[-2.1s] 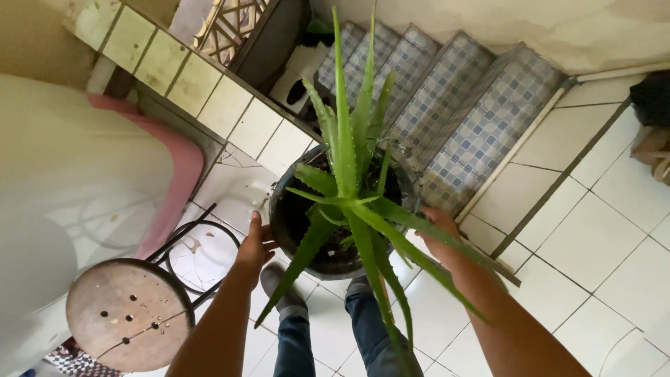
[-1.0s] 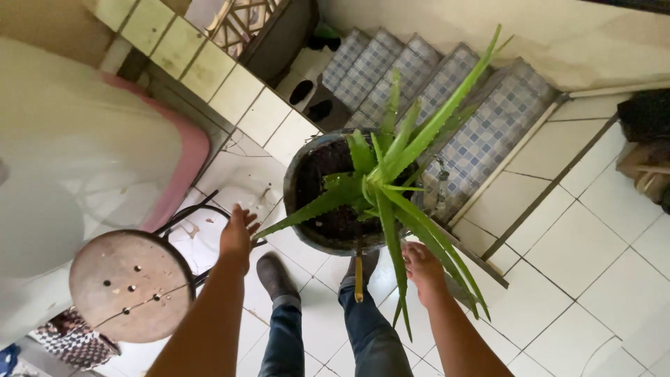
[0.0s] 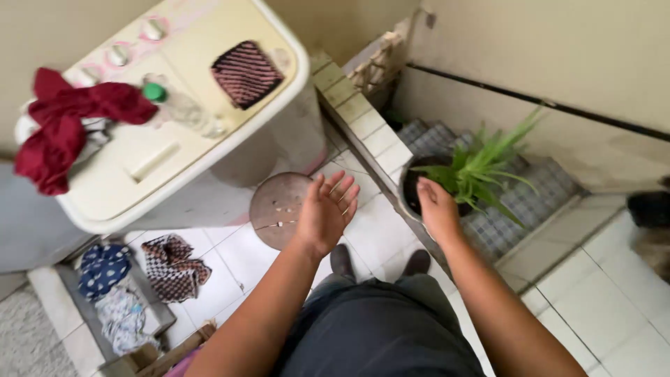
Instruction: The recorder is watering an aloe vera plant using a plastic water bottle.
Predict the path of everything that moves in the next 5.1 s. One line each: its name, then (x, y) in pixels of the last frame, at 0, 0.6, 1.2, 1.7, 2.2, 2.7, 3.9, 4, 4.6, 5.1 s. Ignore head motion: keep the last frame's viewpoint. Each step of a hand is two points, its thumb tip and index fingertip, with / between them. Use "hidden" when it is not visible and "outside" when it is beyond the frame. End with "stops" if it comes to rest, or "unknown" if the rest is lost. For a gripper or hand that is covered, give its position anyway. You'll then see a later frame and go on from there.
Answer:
clear plastic bottle with green cap: (188, 112) (198, 134) (250, 134) (368, 208) (441, 242) outside outside outside outside outside
left hand: (312, 173)/(339, 169) (228, 137)/(176, 132) (263, 140)/(243, 129) (375, 221)/(363, 203) (440, 254)/(421, 230) (641, 305)/(601, 267) (513, 286)/(493, 279) (520, 287)/(499, 279) (525, 288)/(504, 280) (526, 292)/(505, 283)
right hand: (421, 185)/(419, 180) (333, 199)/(326, 190) (349, 203)/(344, 197) (356, 240)/(369, 217) (414, 275)/(417, 252) (592, 318)/(523, 308) (653, 214)/(652, 206) (654, 210)/(652, 199) (666, 202)/(664, 186) outside

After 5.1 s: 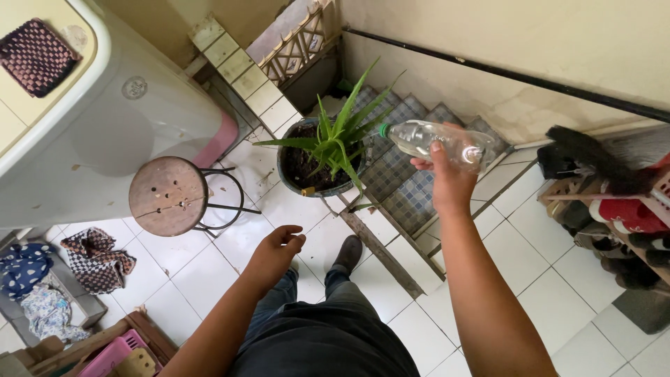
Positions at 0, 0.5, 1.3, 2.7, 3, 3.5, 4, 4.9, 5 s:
clear plastic bottle with green cap: (438, 142) (440, 161) (438, 94) (421, 134) (424, 146) (429, 116) (399, 84) (370, 106) (365, 114)
left hand: (302, 238)/(301, 231) (304, 233)/(302, 226) (304, 204)/(308, 194) (294, 208)/(295, 198) (292, 209)/(293, 201) (289, 209)/(289, 200) (259, 190)/(256, 175) (234, 198)/(232, 183) (233, 194)/(231, 179)
right hand: (438, 143)/(446, 125) (437, 163)/(449, 142) (429, 95)/(442, 69) (418, 135)/(426, 114) (420, 146)/(431, 123) (423, 117)/(433, 92) (382, 87)/(390, 59) (356, 108)/(363, 79) (350, 118)/(359, 86)

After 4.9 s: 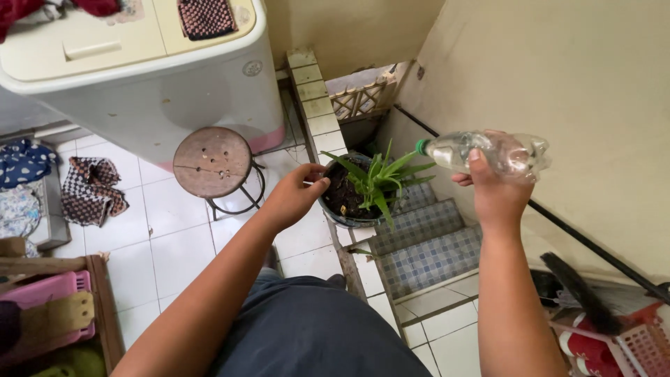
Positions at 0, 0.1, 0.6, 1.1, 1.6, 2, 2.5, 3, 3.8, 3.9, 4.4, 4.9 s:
clear plastic bottle with green cap: (485, 155) (477, 159) (430, 167) (410, 164) (395, 150) (395, 111) (397, 80) (407, 89) (421, 155) (431, 181) (350, 185) (301, 130)
left hand: (326, 181)/(323, 170) (326, 177)/(322, 167) (336, 142)/(338, 134) (309, 110)/(318, 110) (316, 105)/(326, 108) (318, 88)/(327, 92) (296, 75)/(304, 78) (304, 83)/(312, 87) (302, 90)/(309, 92) (301, 90)/(308, 92) (306, 155)/(329, 134) (293, 145)/(317, 135)
right hand: (475, 151)/(486, 134) (466, 157)/(481, 138) (421, 163)/(436, 149) (404, 161)/(422, 155) (391, 145)/(413, 141) (384, 108)/(404, 103) (387, 75)/(398, 76) (397, 83)/(408, 85) (423, 147)/(440, 152) (440, 175)/(443, 181) (366, 200)/(353, 179) (327, 188)/(300, 187)

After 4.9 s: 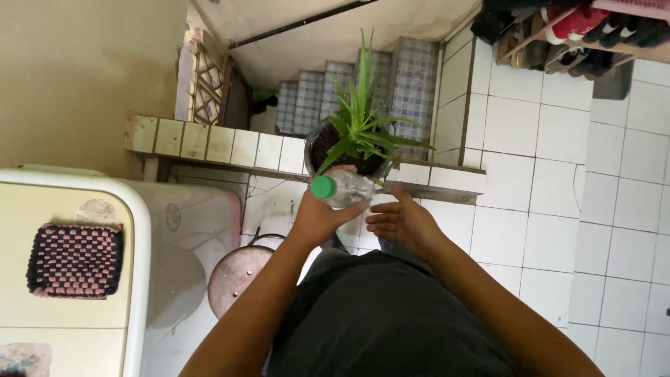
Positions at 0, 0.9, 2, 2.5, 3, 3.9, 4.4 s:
clear plastic bottle with green cap: (345, 190) (325, 222) (325, 220) (325, 223) (326, 224) (333, 225) (336, 234)
left hand: (367, 207)/(357, 173) (339, 233)/(325, 218) (339, 230)/(324, 218) (339, 233)/(323, 224) (341, 235)/(327, 226) (346, 238)/(332, 226) (351, 250)/(332, 235)
right hand: (399, 186)/(369, 211) (377, 187)/(379, 177) (386, 172)/(386, 167) (383, 174)/(385, 170) (375, 180)/(375, 177) (373, 181)/(377, 173) (390, 208)/(393, 213)

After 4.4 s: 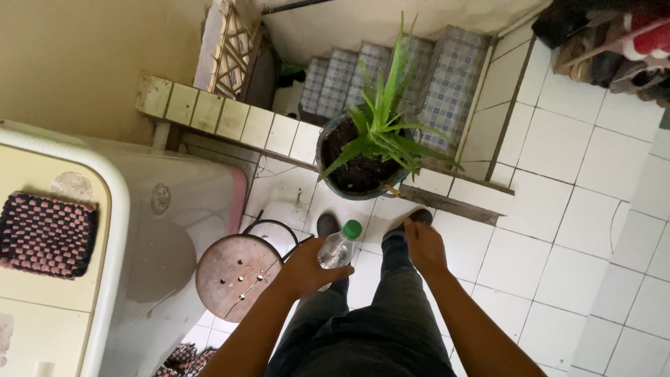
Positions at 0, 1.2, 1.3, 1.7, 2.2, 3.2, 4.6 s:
clear plastic bottle with green cap: (337, 250) (322, 254) (324, 254) (342, 248) (362, 243) (354, 239) (370, 262)
left hand: (351, 274)/(333, 250) (338, 275)/(327, 255) (339, 276)/(329, 251) (363, 247)/(334, 235) (375, 233)/(364, 246) (369, 234)/(361, 243) (387, 293)/(383, 236)
right hand: (406, 226)/(408, 231) (392, 199)/(407, 188) (392, 210)/(402, 201) (369, 235)/(361, 236) (375, 219)/(366, 234) (375, 223)/(367, 232) (446, 261)/(439, 242)

